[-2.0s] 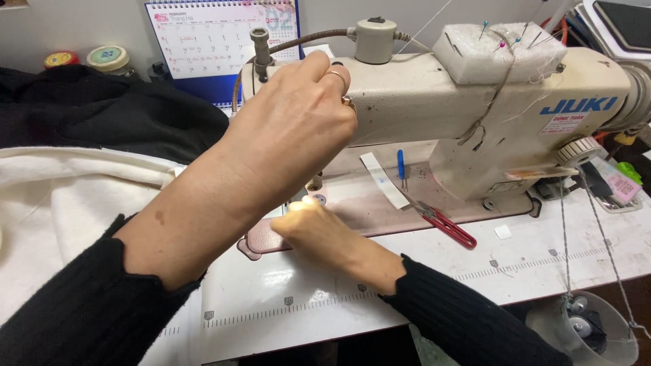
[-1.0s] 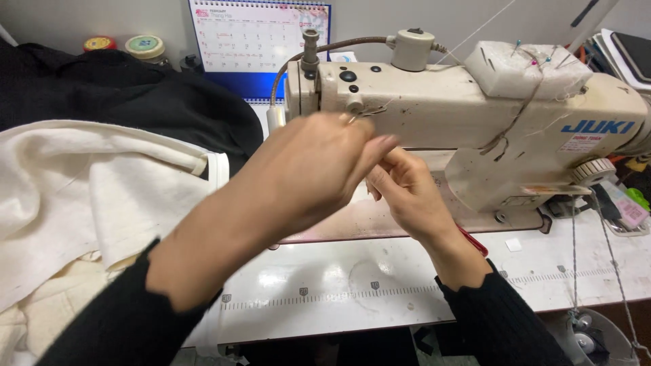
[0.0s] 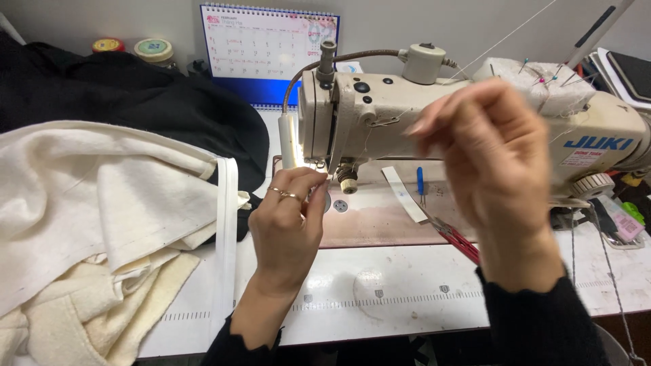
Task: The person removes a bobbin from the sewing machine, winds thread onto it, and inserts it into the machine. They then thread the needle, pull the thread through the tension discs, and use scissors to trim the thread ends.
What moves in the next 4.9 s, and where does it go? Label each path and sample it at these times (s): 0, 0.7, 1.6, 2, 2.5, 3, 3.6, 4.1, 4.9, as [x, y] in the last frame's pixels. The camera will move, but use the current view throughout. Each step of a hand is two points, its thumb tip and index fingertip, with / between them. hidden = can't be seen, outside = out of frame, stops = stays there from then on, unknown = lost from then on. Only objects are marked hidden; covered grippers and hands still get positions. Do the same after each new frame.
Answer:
white sewing thread: [368, 150] [351, 136] [312, 220] [308, 209] [318, 180] [342, 121] hidden hidden hidden
left hand: [323, 184]/[323, 178] [325, 173]/[320, 182] [314, 232]/[310, 204] [302, 218]/[306, 223] [289, 182]/[291, 192] [291, 90]/[288, 75] [308, 121]/[300, 104] stops
right hand: [459, 111]/[449, 118] [441, 55]/[430, 64] [320, 222]/[332, 232] [319, 230]/[308, 213] [341, 181]/[341, 180] [371, 132]/[373, 131] [353, 119]/[356, 122] [345, 120]/[351, 121] [344, 115]/[346, 117]

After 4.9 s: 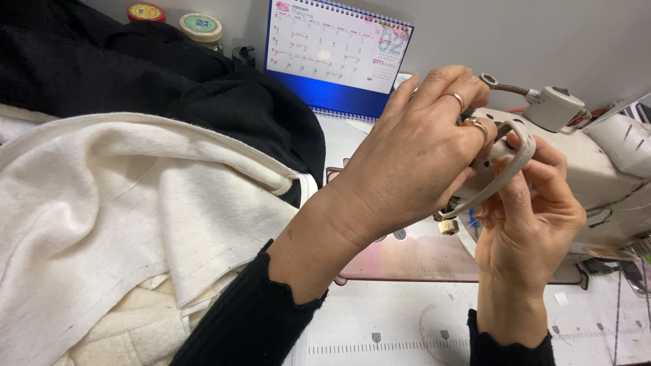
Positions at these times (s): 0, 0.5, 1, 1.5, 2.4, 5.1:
left hand: [471, 159]/[469, 147] [467, 157]/[470, 148] [468, 156]/[470, 145] [471, 153]/[470, 143] [466, 147]/[472, 139] [478, 141]/[474, 135]
right hand: [510, 161]/[500, 160] [502, 164]/[500, 163] [497, 164]/[495, 162] [507, 162]/[499, 165] [498, 164]/[497, 168] outside

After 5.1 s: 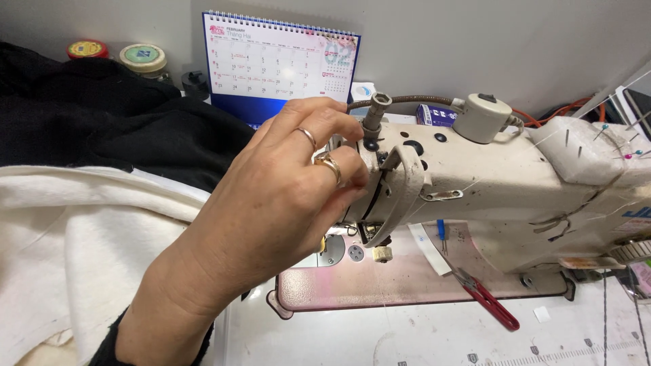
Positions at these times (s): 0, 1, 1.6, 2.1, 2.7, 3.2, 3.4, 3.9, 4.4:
white sewing thread: hidden hidden [396, 202] hidden hidden hidden hidden [426, 258] outside
left hand: [362, 178]/[351, 174] [406, 251]/[369, 272] [355, 187]/[334, 185] [342, 179]/[326, 184] [345, 179]/[328, 187] [375, 177]/[349, 203] [368, 176]/[368, 199] [371, 245]/[356, 250] outside
right hand: [592, 303]/[636, 356] [418, 283]/[436, 247] [438, 209]/[443, 216] [412, 197]/[413, 195] [398, 199]/[403, 186] [392, 203]/[400, 194] [397, 202]/[403, 198] [510, 273]/[462, 220] outside

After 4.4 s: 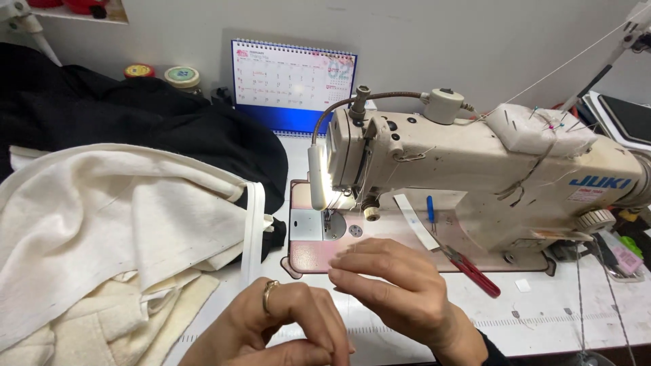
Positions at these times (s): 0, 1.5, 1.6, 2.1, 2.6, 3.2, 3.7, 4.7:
red thread snips: [469, 270] [469, 270] [469, 270] [469, 270] [469, 270] [469, 270] [463, 264] [399, 272]
white sewing thread: [358, 229] [367, 227] [357, 232] [357, 262] [364, 255] [361, 248] [369, 240] [372, 258]
left hand: [330, 353]/[321, 353] [327, 220]/[318, 231] [299, 217]/[303, 222] [335, 273]/[365, 260] [357, 241]/[353, 220] [376, 285]/[375, 279] [379, 268]/[378, 270] [372, 263]/[372, 264]
right hand: [346, 280]/[332, 275] [390, 282]/[382, 280] [379, 259]/[374, 261] [357, 298]/[353, 302] [368, 289]/[361, 294] [384, 292]/[374, 292] [475, 280]/[467, 263] [393, 281]/[384, 268]

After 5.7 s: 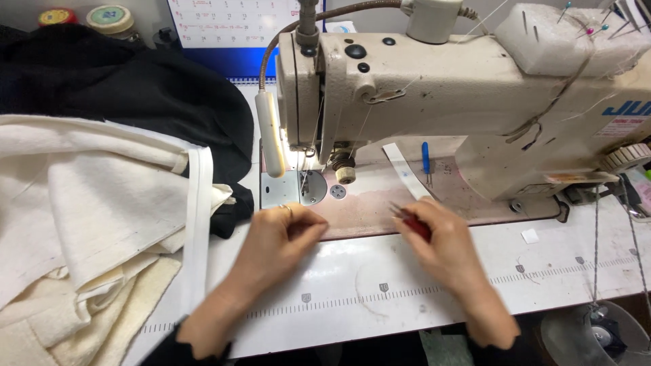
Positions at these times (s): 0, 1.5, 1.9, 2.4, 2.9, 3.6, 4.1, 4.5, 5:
red thread snips: [413, 223] hidden hidden [444, 214] stops
white sewing thread: [321, 203] [306, 163] [306, 164] [307, 162] [305, 164] [312, 177] [323, 218] [305, 180] [321, 159]
left hand: [322, 230]/[324, 227] [299, 175]/[284, 187] [299, 173]/[284, 185] [298, 173]/[279, 188] [298, 172]/[275, 190] [296, 188]/[289, 181] [326, 247]/[329, 239] [301, 201]/[298, 207] [294, 184]/[297, 186]
right hand: [400, 225]/[398, 217] [336, 167]/[340, 168] [319, 171]/[322, 178] [306, 176]/[319, 188] [303, 175]/[318, 182] [325, 190]/[326, 192] [347, 247]/[350, 253] [337, 204]/[341, 206] [320, 164]/[335, 179]

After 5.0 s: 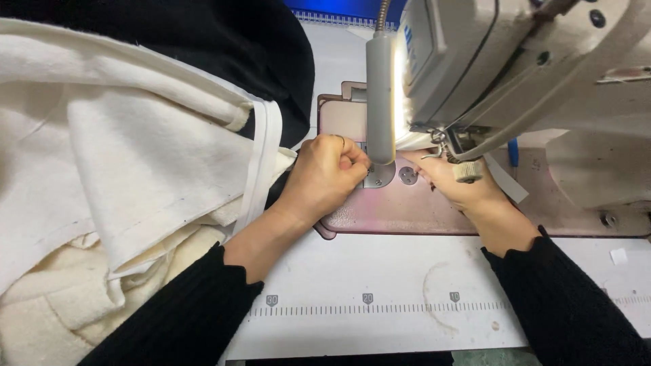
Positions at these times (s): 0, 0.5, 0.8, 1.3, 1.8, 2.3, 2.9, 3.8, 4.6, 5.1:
right hand: [396, 144]/[413, 165] [392, 137]/[408, 161] [389, 138]/[407, 162] [387, 140]/[405, 162] [386, 143]/[404, 162] [387, 146]/[405, 162] [383, 156]/[402, 174] [381, 152]/[396, 166] [380, 153]/[397, 169] [377, 147]/[396, 167]

